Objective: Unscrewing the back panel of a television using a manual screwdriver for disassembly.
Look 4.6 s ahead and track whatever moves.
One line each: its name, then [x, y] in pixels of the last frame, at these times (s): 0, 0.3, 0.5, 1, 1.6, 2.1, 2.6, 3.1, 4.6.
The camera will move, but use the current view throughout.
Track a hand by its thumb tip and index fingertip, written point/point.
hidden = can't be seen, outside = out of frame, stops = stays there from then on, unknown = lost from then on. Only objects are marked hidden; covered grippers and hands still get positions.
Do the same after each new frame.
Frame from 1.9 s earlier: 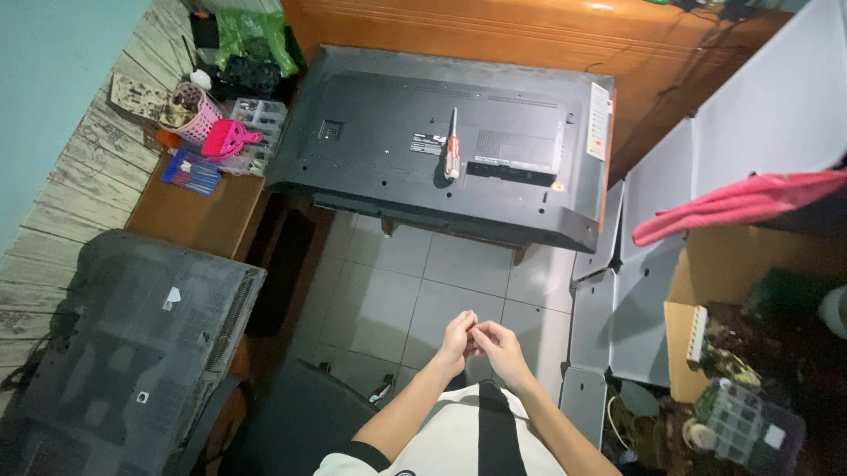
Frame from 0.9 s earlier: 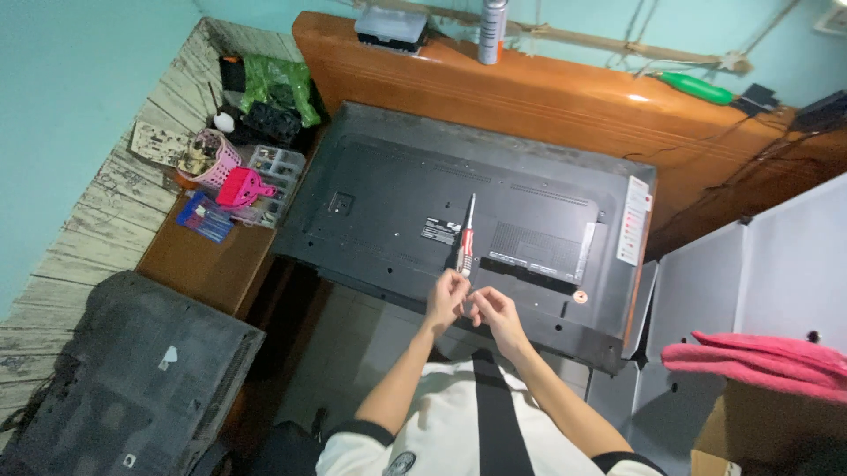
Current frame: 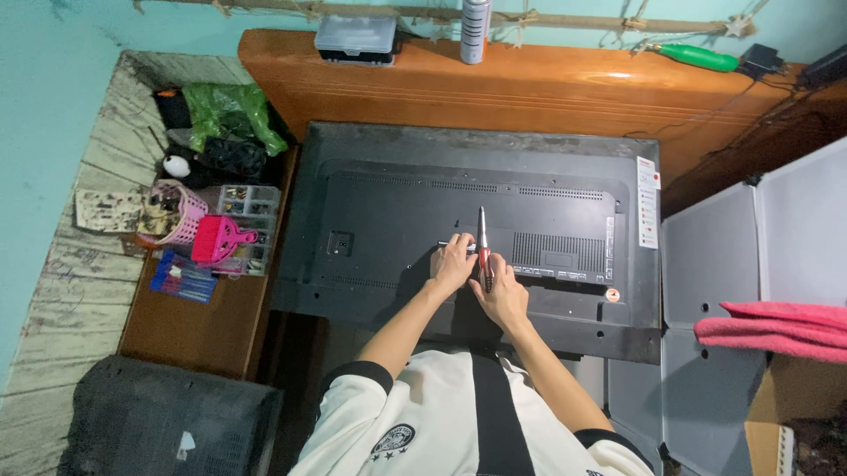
red-handled screwdriver: [483, 253] [486, 253] [493, 255] [496, 265] [477, 279] [467, 284] [479, 295] [515, 328] [603, 423]
left hand: [476, 257]/[472, 245] [473, 251]/[469, 249] [467, 252]/[464, 254] [462, 252]/[464, 245] [440, 222]/[444, 220] [429, 224]/[434, 222] [449, 236]/[452, 234] [495, 272]/[500, 270] [625, 384]/[625, 381]
right hand: [471, 283]/[493, 255] [478, 278]/[493, 261] [490, 279]/[494, 267] [488, 289]/[491, 278] [471, 304]/[474, 291] [461, 310]/[469, 295] [475, 327]/[486, 309] [520, 370]/[531, 353] [621, 464]/[624, 453]

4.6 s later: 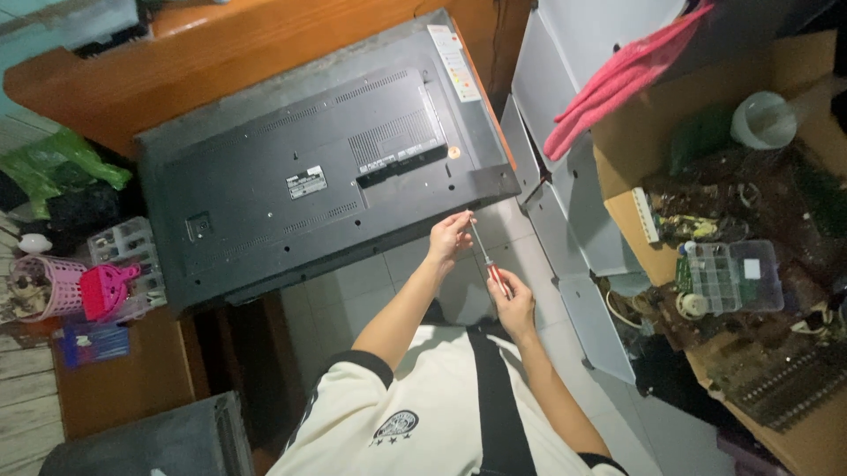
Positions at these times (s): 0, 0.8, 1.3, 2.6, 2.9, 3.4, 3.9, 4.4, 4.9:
red-handled screwdriver: [490, 264] [500, 256] stops
right hand: [488, 277]/[493, 270] [499, 267]/[501, 260] [498, 265]/[500, 258] [498, 268]/[505, 254] [497, 264]/[493, 261] [503, 259]/[492, 261] [501, 267]/[500, 267] [493, 270]/[494, 271] [502, 264]/[491, 265]

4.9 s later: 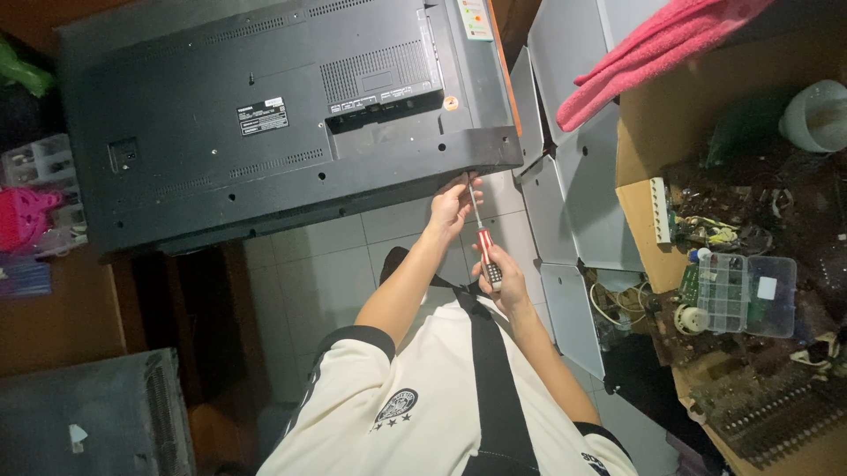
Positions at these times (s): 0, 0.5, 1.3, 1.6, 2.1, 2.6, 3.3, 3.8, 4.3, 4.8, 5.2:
left hand: [467, 185]/[474, 178] [468, 182]/[478, 178] [471, 186]/[477, 179] [472, 187]/[477, 180] [472, 188]/[478, 182] [474, 187]/[478, 183] [472, 184]/[475, 182] [473, 186]/[478, 189] [474, 187]/[478, 190] [480, 202]/[485, 200] [480, 201]/[486, 195]
right hand: [489, 248]/[475, 247] [493, 243]/[472, 251] [494, 250]/[488, 252] [488, 253]/[492, 249] [486, 257]/[492, 255] [492, 254]/[496, 253] [495, 242]/[483, 252] [475, 231]/[466, 242] [484, 228]/[471, 244] [483, 225]/[473, 242] [488, 220]/[472, 241]

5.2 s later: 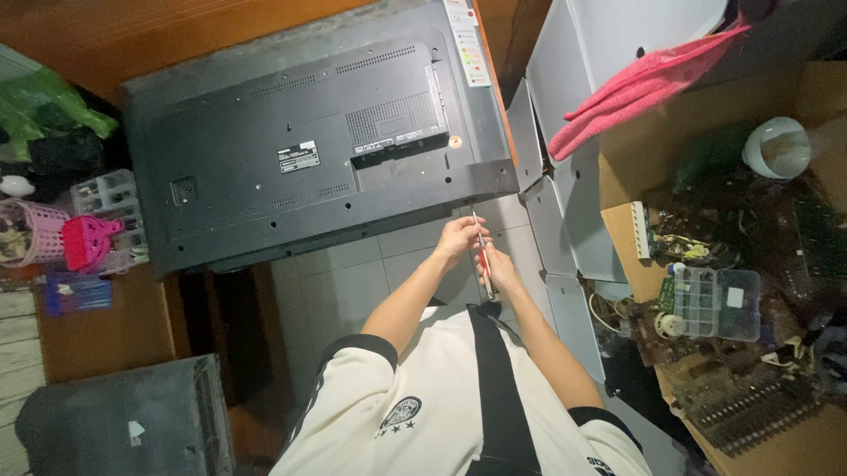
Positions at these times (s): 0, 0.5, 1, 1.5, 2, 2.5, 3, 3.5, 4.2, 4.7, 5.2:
left hand: [481, 225]/[486, 220] [480, 223]/[483, 218] [480, 222]/[482, 216] [481, 223]/[482, 215] [481, 220]/[483, 214] [478, 222]/[481, 216] [479, 224]/[479, 215] [477, 225]/[481, 217] [479, 222]/[479, 216] [475, 222]/[475, 216] [479, 220]/[464, 215]

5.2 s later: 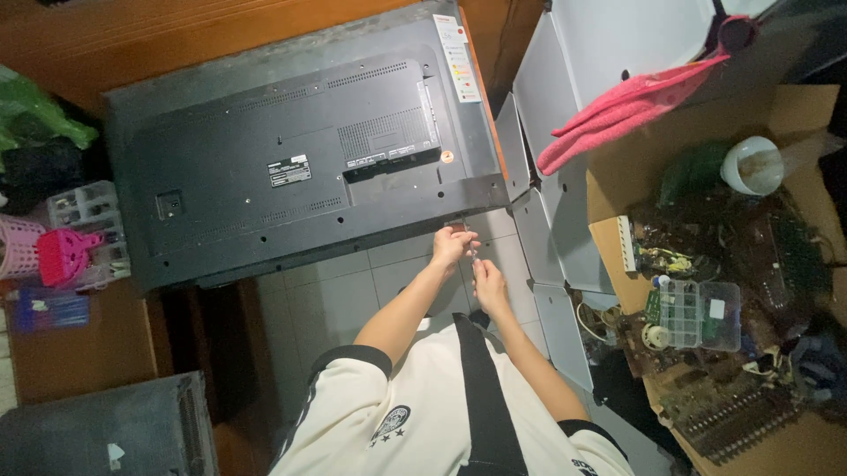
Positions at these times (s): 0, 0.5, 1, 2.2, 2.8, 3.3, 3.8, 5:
left hand: [472, 234]/[457, 229] [470, 235]/[467, 230] [471, 236]/[472, 229] [473, 243]/[476, 233] [474, 239]/[475, 231] [474, 241]/[478, 228] [475, 240]/[466, 227] [476, 244]/[468, 227]

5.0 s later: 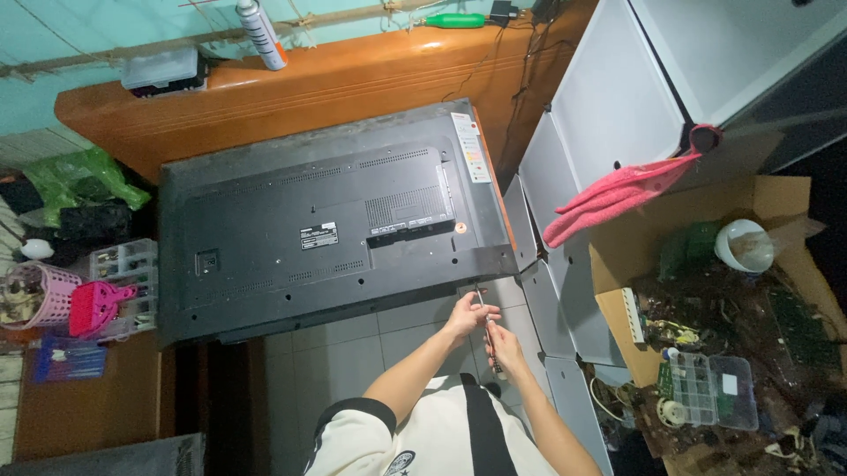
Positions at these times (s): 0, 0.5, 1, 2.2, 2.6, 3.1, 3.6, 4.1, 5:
left hand: [488, 308]/[480, 292] [486, 309]/[488, 294] [485, 311]/[489, 302] [484, 296]/[485, 298] [486, 303]/[482, 299] [493, 311]/[488, 298] [482, 287]/[481, 285] stops
right hand: [490, 320]/[482, 340] [492, 320]/[481, 339] [485, 322]/[478, 338] [480, 324]/[479, 337] [482, 323]/[479, 336] [491, 337]/[483, 343] [487, 344]/[496, 340] [494, 334]/[486, 336] [487, 360]/[492, 358]

